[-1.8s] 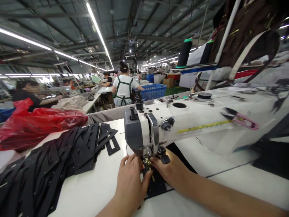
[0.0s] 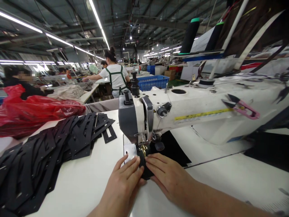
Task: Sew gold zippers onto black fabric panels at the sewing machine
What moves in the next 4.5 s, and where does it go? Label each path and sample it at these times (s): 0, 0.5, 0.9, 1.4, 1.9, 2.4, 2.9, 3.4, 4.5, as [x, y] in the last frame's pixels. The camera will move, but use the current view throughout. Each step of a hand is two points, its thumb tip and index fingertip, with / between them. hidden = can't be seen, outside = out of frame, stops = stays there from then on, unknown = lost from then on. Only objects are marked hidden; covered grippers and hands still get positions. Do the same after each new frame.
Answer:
black fabric panel with framed gold zipper: [166, 151] [167, 151] [167, 150] [167, 151] [168, 147] [165, 146] [166, 145] [168, 144] [168, 143]
left hand: [143, 180]/[147, 171] [143, 178]/[147, 171] [142, 175]/[145, 170] [143, 176]/[146, 169] [142, 169]/[143, 163] [137, 165]/[142, 160] [139, 160]/[144, 159] [137, 153]/[141, 156] [135, 152]/[138, 157]
right hand: [152, 173]/[144, 165] [152, 175]/[143, 170] [151, 173]/[143, 166] [152, 173]/[143, 163] [149, 163]/[140, 156] [153, 160]/[144, 155] [153, 155]/[143, 155] [146, 155]/[139, 156] [147, 151]/[146, 157]

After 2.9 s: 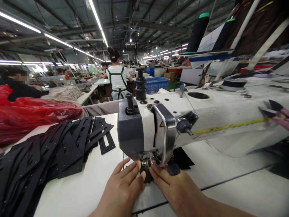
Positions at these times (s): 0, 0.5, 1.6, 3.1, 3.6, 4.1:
black fabric panel with framed gold zipper: [176, 160] [178, 158] [178, 156] [205, 196] [184, 187] [196, 207]
left hand: [143, 180]/[148, 177] [141, 171]/[146, 174] [138, 168]/[142, 175] [135, 210]/[148, 210] outside/[208, 213] [140, 188]/[141, 176]
right hand: [161, 175]/[147, 172] [151, 171]/[143, 172] [152, 165]/[150, 172] unknown

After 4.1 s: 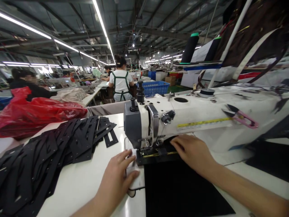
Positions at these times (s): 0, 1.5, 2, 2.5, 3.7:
black fabric panel with framed gold zipper: [181, 184] [174, 183] [172, 182] [172, 179] [186, 191]
left hand: [138, 171]/[139, 163] [140, 160]/[144, 163] [139, 158]/[143, 162] [139, 157]/[142, 161] [145, 196]/[144, 171]
right hand: [169, 149]/[170, 152] [150, 160]/[146, 163] [149, 158]/[145, 160] [148, 157]/[144, 160] [163, 200]/[157, 171]

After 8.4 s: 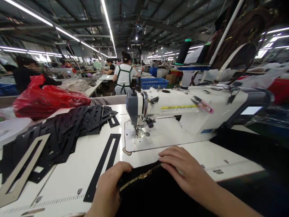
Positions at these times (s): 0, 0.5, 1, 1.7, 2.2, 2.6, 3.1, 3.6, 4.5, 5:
black fabric panel with framed gold zipper: [160, 194] [183, 195] [171, 176] [162, 162] [161, 158] [161, 159] [163, 163] [161, 165] [163, 166] [158, 162]
black slotted zipper frame strip: [103, 166] [103, 166] [103, 166] [103, 166] [103, 166] [103, 166] [103, 166] [107, 174] [106, 178] [108, 171]
right hand: [163, 168]/[158, 166] [167, 161]/[172, 164] [143, 144]/[149, 147] [160, 134]/[166, 139] [166, 138]/[168, 136] [176, 152]/[169, 147] [145, 156]/[140, 141] [149, 159]/[140, 155] [145, 163]/[140, 145] [144, 156]/[138, 145]

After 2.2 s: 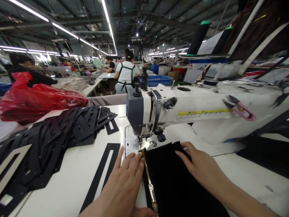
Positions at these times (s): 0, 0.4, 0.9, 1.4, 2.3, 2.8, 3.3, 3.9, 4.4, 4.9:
black fabric panel with framed gold zipper: [176, 184] [175, 187] [181, 195] [179, 201] [182, 201] [173, 192] [172, 186] [171, 171] [172, 171] [173, 178]
black slotted zipper frame strip: [103, 174] [103, 174] [103, 174] [103, 191] [103, 197] [105, 187] [140, 188] [126, 183] [126, 181] [140, 182]
left hand: outside/[147, 163] outside/[148, 161] outside/[145, 160] outside/[103, 206] outside/[100, 216] [92, 179]/[106, 168] [135, 174]/[142, 165] [137, 176]/[143, 164] [137, 174]/[144, 164] [136, 173]/[145, 166]
right hand: [179, 151]/[181, 148] [196, 175]/[183, 164] [153, 179]/[145, 157] [160, 189]/[146, 181] [153, 193]/[146, 163] [152, 180]/[142, 162] [154, 179]/[141, 159] [148, 176]/[140, 157] [150, 176]/[142, 155] [154, 180]/[139, 161]

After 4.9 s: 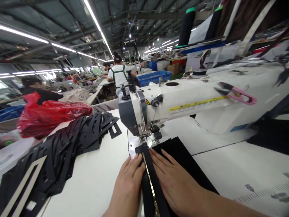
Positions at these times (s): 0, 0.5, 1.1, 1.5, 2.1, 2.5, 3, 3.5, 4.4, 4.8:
black fabric panel with framed gold zipper: [176, 175] [175, 173] [174, 157] [173, 153] [173, 152] [174, 153] [174, 152] [174, 152] [172, 152] [173, 156]
black slotted zipper frame strip: [150, 181] [150, 179] [153, 164] [152, 162] [151, 161] [152, 162] [148, 158] [151, 160] [151, 161] [152, 164]
left hand: [139, 173]/[147, 165] [139, 174]/[147, 164] [146, 156]/[152, 150] [146, 158]/[151, 151] [145, 156]/[150, 150] [146, 157]/[151, 150] [145, 162]/[150, 151] [145, 160]/[149, 153] [146, 152]/[150, 152] [143, 156]/[150, 154]
right hand: [158, 178]/[142, 161] [159, 181]/[142, 161] [160, 162]/[145, 148] [163, 162]/[145, 150] [161, 162]/[144, 149] [161, 162]/[146, 149] [150, 160]/[143, 143] [152, 157]/[146, 142] [154, 162]/[142, 149] [158, 164]/[145, 150]

